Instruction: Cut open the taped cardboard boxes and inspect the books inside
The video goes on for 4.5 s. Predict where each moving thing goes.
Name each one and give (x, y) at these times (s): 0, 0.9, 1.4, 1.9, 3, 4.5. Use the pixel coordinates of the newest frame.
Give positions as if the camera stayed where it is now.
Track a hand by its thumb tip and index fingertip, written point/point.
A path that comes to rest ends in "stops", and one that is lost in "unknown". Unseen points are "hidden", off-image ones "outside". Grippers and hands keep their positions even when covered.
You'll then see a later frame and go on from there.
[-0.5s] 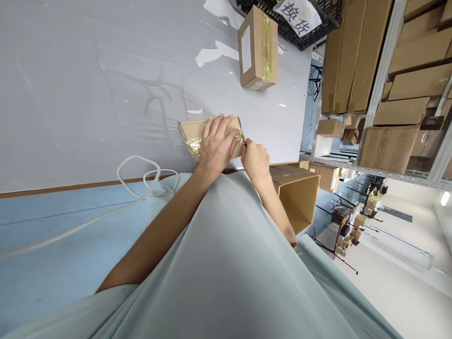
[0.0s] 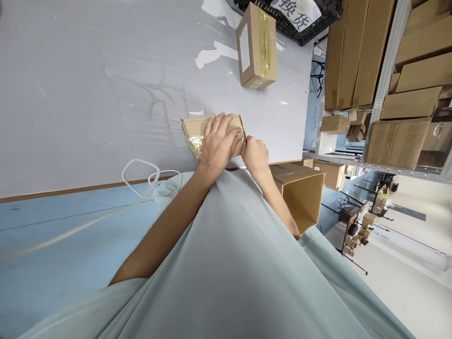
taped cardboard box with white label: (213, 137) (195, 146) (205, 142) (222, 143) (219, 141) (205, 144)
red and black utility knife: (246, 141) (244, 146) (246, 152) (255, 140) (235, 147) (252, 148)
left hand: (241, 136)/(244, 128) (206, 148)/(198, 132) (167, 154)/(162, 134) (197, 151)/(191, 130) (202, 150)/(195, 132) (172, 142)/(144, 133)
right hand: (248, 146)/(246, 147) (237, 134)/(236, 140) (240, 140)/(240, 148) (250, 141)/(248, 136) (206, 152)/(203, 150) (249, 136)/(246, 145)

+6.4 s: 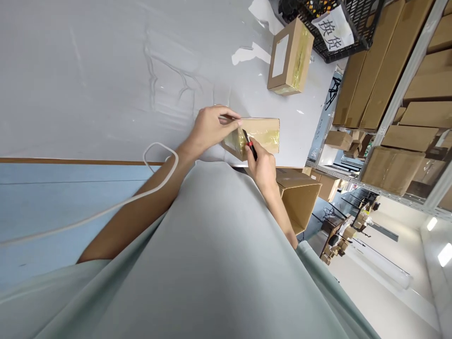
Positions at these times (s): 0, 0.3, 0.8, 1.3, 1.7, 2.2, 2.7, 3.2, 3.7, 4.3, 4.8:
taped cardboard box with white label: (254, 137) (253, 136) (253, 136) (254, 137) (258, 137) (252, 137) (252, 137) (252, 137) (255, 146) (255, 147) (242, 147)
red and black utility knife: (250, 145) (243, 142) (241, 145) (240, 151) (286, 148) (290, 151) (289, 146) (285, 145) (284, 156) (282, 165) (282, 159)
left hand: (239, 122)/(242, 118) (239, 122)/(240, 119) (237, 121)/(241, 120) (238, 119)/(240, 119) (252, 123)/(250, 117) (272, 138)/(270, 128) (274, 139)/(271, 129) (276, 139)/(273, 132) (275, 147)/(275, 141) (274, 149)/(275, 141) (254, 147)/(247, 130)
right hand: (245, 146)/(243, 140) (239, 144)/(239, 133) (235, 143)/(235, 143) (243, 157)/(238, 159) (281, 146)/(276, 147) (275, 147)/(270, 147) (273, 141)/(268, 141) (275, 146)/(270, 147) (275, 155)/(271, 156) (273, 164)/(269, 163) (273, 148)/(269, 151)

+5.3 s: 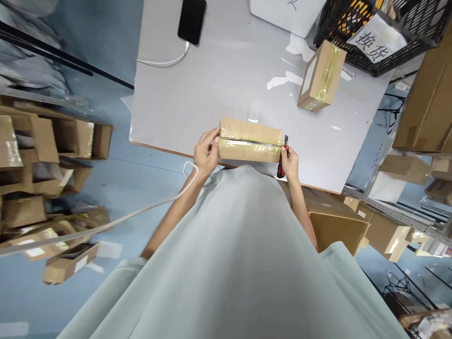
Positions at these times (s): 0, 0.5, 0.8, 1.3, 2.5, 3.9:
taped cardboard box with white label: (251, 142) (259, 139) stops
red and black utility knife: (283, 157) (305, 153) stops
small book with pink and yellow covers: hidden hidden hidden hidden (258, 143) (301, 138)
left hand: (219, 138)/(223, 128) (233, 133)/(235, 135) (237, 138)/(239, 136) (238, 138)/(243, 136) (247, 146)/(244, 147) (273, 141)/(270, 134)
right hand: (282, 146)/(280, 153) (306, 153)/(308, 150) (293, 143)/(297, 134) (276, 128)/(274, 125) (277, 137)/(275, 130) (323, 153)/(318, 149)

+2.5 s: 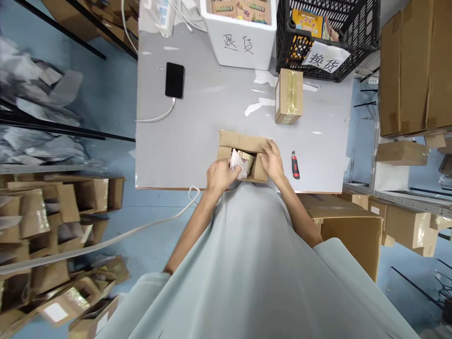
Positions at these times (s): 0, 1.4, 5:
small book with pink and yellow covers: (245, 163) (272, 152) outside
left hand: (235, 167)/(233, 169) (258, 158)/(255, 152) outside/(28, 71)
right hand: (261, 153)/(258, 148) (292, 161)/(292, 157) (2, 166)/(35, 152)

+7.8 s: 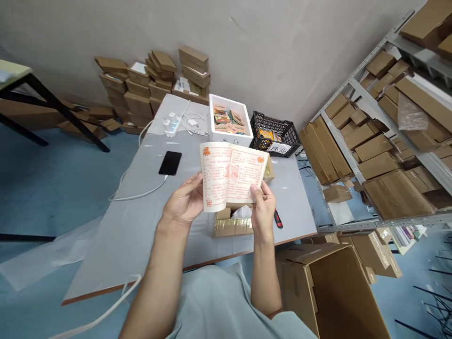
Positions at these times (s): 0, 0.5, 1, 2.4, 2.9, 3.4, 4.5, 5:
taped cardboard box with white label: (234, 221) (234, 221) (234, 221) (211, 244) outside hidden hidden hidden
small book with pink and yellow covers: (233, 175) (239, 170) (240, 205) hidden hidden hidden hidden hidden
left hand: (204, 171)/(207, 176) (227, 168)/(226, 172) unknown
right hand: (252, 183)/(249, 177) (250, 175)/(246, 174) (247, 206)/(244, 206) (238, 243)/(234, 232) outside unknown

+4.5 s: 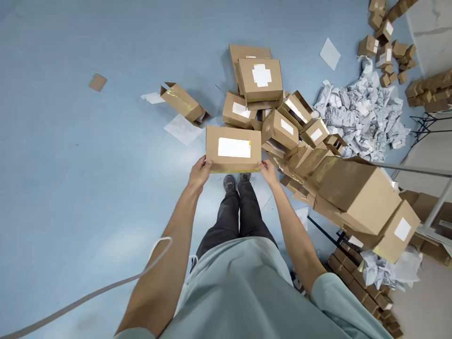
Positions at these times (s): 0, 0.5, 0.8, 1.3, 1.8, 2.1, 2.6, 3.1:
right hand: (257, 160)/(258, 164) (245, 158)/(246, 158) (251, 165)/(251, 166) (288, 238)/(280, 231) outside outside outside outside

